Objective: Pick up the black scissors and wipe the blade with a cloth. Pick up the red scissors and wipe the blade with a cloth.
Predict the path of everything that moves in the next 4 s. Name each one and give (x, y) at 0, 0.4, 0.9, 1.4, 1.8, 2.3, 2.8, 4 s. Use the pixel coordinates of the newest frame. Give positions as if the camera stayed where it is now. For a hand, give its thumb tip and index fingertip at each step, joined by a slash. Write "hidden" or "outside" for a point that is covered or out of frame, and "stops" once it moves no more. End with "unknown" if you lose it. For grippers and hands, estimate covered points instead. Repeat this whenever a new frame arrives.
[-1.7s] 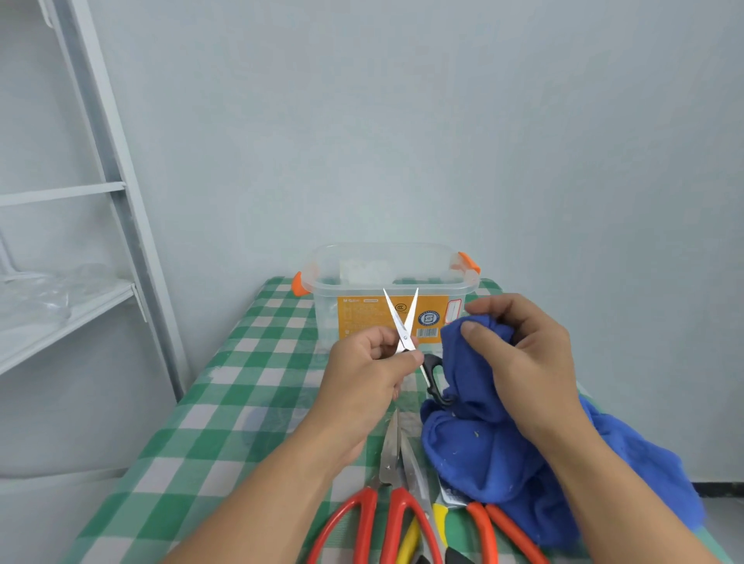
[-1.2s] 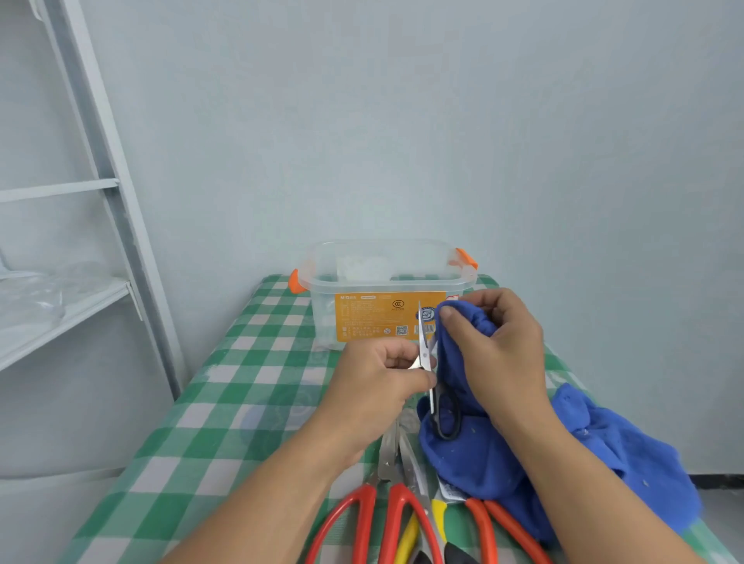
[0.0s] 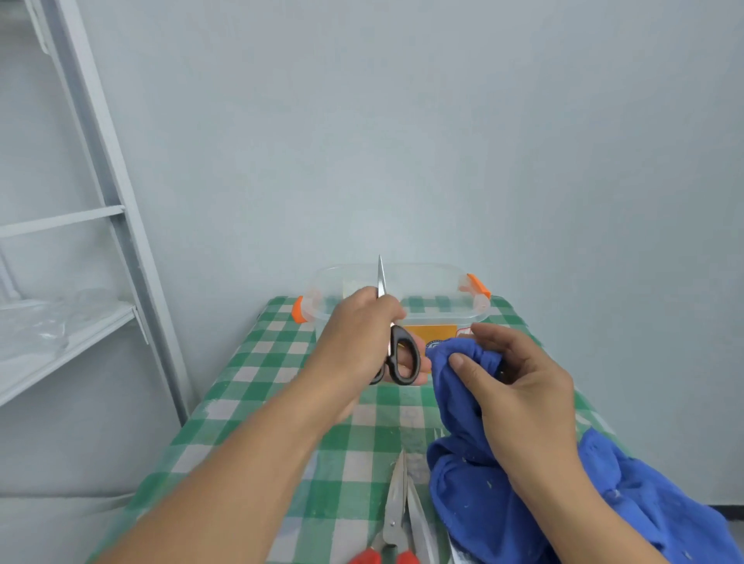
small black-handled scissors: (391, 329) (406, 233) (410, 310) hidden hidden hidden (361, 394) (361, 394)
red-handled scissors: (393, 529) (393, 529) (393, 529) (393, 529) (393, 529) (393, 529) (393, 529) (364, 493)
blue cloth: (546, 483) (559, 489) (560, 496) (564, 496) (570, 506) (577, 522) (576, 519) (580, 526)
left hand: (395, 316)/(399, 320) (395, 249)/(403, 271) (397, 320)/(391, 325) (389, 337)/(385, 338) (413, 266)/(401, 283) (453, 326)/(418, 339) outside/(349, 540) outside
right hand: (456, 358)/(472, 333) (473, 376)/(454, 357) (472, 383)/(457, 374) (448, 374)/(468, 381) (478, 400)/(444, 381) (431, 420)/(442, 413) (438, 398)/(449, 412) (441, 401)/(448, 414)

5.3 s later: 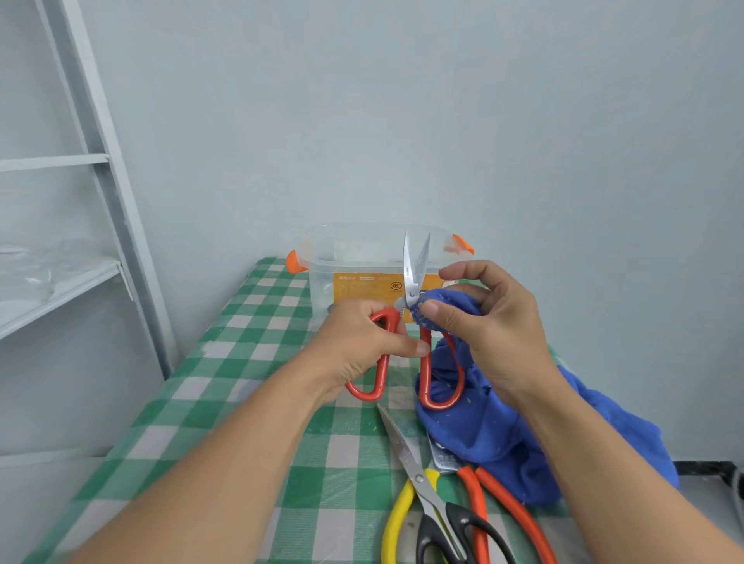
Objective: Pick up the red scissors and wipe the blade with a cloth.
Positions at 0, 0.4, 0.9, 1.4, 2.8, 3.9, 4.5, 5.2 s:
red-handled scissors: (410, 323) (413, 326) (412, 328) (416, 326) (423, 336) stops
blue cloth: (523, 424) (516, 420) (512, 422) (508, 423) (511, 430) (515, 427) (524, 423) (522, 423)
left hand: (430, 352)/(401, 339) (432, 353)/(400, 342) (431, 357)/(398, 346) (432, 360)/(395, 351) (440, 374)/(409, 360) (429, 375)/(404, 359) (443, 370)/(402, 360) (439, 372)/(401, 361)
right hand: (425, 306)/(443, 283) (434, 312)/(434, 296) (415, 314)/(415, 315) (412, 309)/(406, 319) (411, 321)/(425, 343) (428, 323)/(423, 335) (415, 311)/(426, 332) (419, 307)/(430, 334)

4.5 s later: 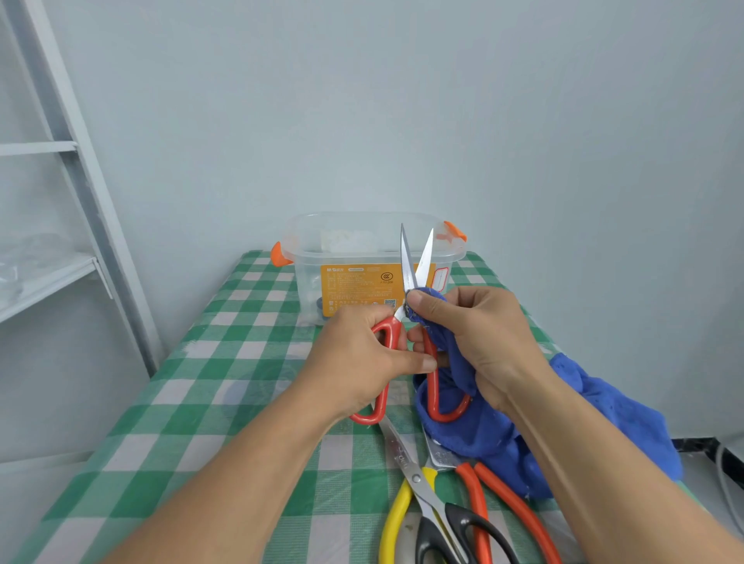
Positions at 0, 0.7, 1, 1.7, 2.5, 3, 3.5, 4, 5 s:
left hand: (441, 361)/(397, 352) (436, 363)/(396, 353) (431, 365)/(394, 352) (442, 363)/(395, 352) (443, 365)/(392, 353) (440, 364)/(396, 357) (442, 362)/(394, 354) (437, 361)/(387, 354) (440, 364)/(382, 356)
right hand: (409, 300)/(421, 321) (414, 295)/(426, 323) (417, 312)/(420, 323) (408, 299)/(429, 314) (422, 305)/(418, 312) (419, 317)/(429, 326) (412, 287)/(431, 327) (457, 282)/(460, 307) (434, 296)/(432, 292)

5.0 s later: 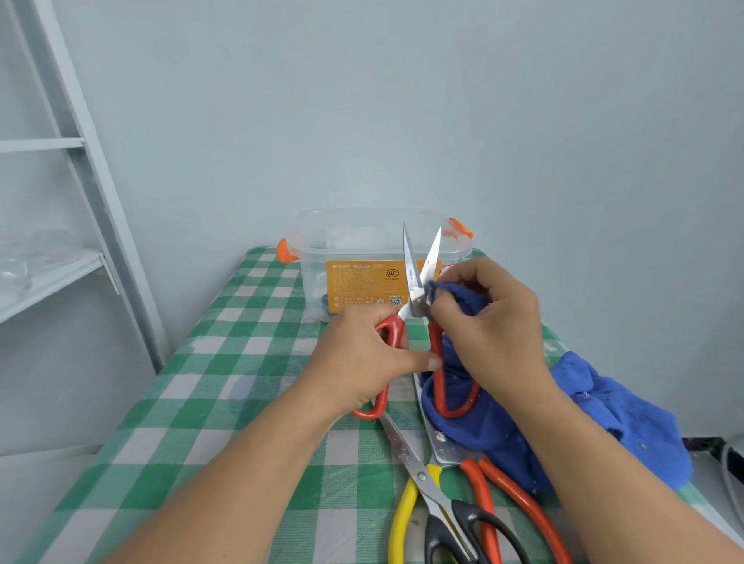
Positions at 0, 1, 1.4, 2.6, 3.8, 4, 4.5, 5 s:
red-handled scissors: (417, 323) (384, 293) (378, 279) (416, 292) (416, 290) (402, 289) (408, 286) (400, 291)
blue cloth: (535, 413) (543, 418) (541, 416) (550, 407) (548, 407) (548, 410) stops
left hand: (447, 359)/(388, 351) (412, 318)/(387, 321) (403, 301)/(383, 313) (390, 272)/(414, 344) (391, 271)/(382, 339) (376, 273)/(409, 322) (384, 273)/(415, 329) (373, 275)/(411, 327)
right hand: (441, 291)/(439, 288) (422, 328)/(421, 327) (430, 308)/(425, 311) (406, 295)/(414, 328) (419, 298)/(409, 323) (420, 303)/(416, 303) (421, 292)/(428, 302) (403, 310)/(414, 306)

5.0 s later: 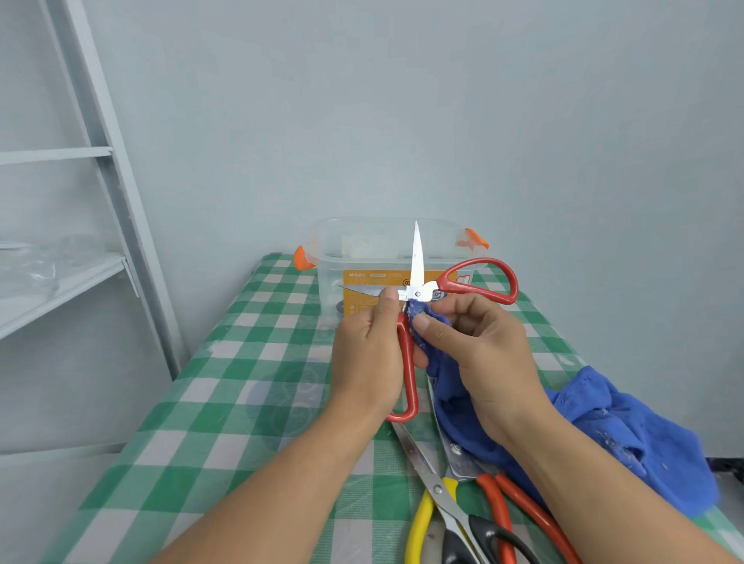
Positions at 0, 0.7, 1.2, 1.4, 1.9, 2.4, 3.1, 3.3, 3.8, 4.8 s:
red-handled scissors: (416, 301) (440, 306) (436, 305) (435, 304) (433, 302) (440, 306) (442, 309) stops
left hand: (389, 285)/(427, 337) (416, 289)/(436, 361) (412, 287)/(433, 361) (407, 287)/(443, 359) (408, 287)/(437, 359) (415, 289)/(432, 360) (416, 290)/(435, 360) (418, 295)/(444, 361) (418, 295)/(440, 367) (414, 292)/(440, 358)
right hand: (418, 321)/(430, 317) (420, 321)/(424, 333) (428, 316)/(439, 335) (431, 315)/(438, 333) (422, 315)/(437, 334) (428, 323)/(427, 339) (425, 326)/(431, 337) (417, 328)/(419, 333) (418, 327)/(419, 327) (420, 325)/(434, 333)

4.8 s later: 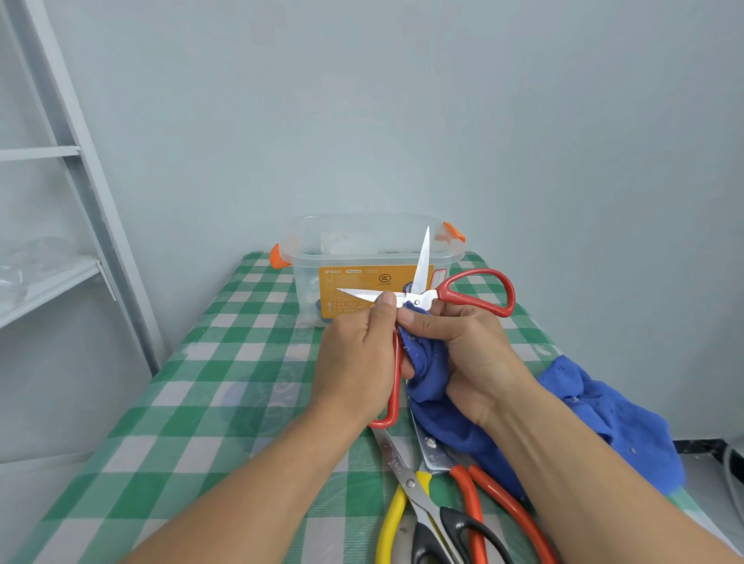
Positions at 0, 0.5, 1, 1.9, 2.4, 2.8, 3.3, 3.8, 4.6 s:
red-handled scissors: (415, 308) (380, 298) (389, 308) (403, 317) (387, 315) (382, 313) (384, 314) (367, 306) (387, 331)
blue cloth: (541, 415) (544, 419) (536, 423) (536, 423) (525, 413) (532, 425) (535, 427) (525, 414) (528, 426)
left hand: (387, 288)/(412, 354) (351, 274)/(385, 328) (365, 280)/(389, 340) (384, 285)/(404, 354) (360, 281)/(384, 345) (355, 280)/(381, 341) (356, 284)/(382, 343) (338, 272)/(360, 333) (384, 313)/(373, 358)
right hand: (394, 321)/(408, 329) (402, 329)/(411, 333) (411, 307)/(400, 300) (399, 309)/(394, 306) (472, 292)/(461, 286) (402, 314)/(399, 313) (431, 317)/(419, 309) (499, 290)/(497, 288) (413, 322)/(422, 328)

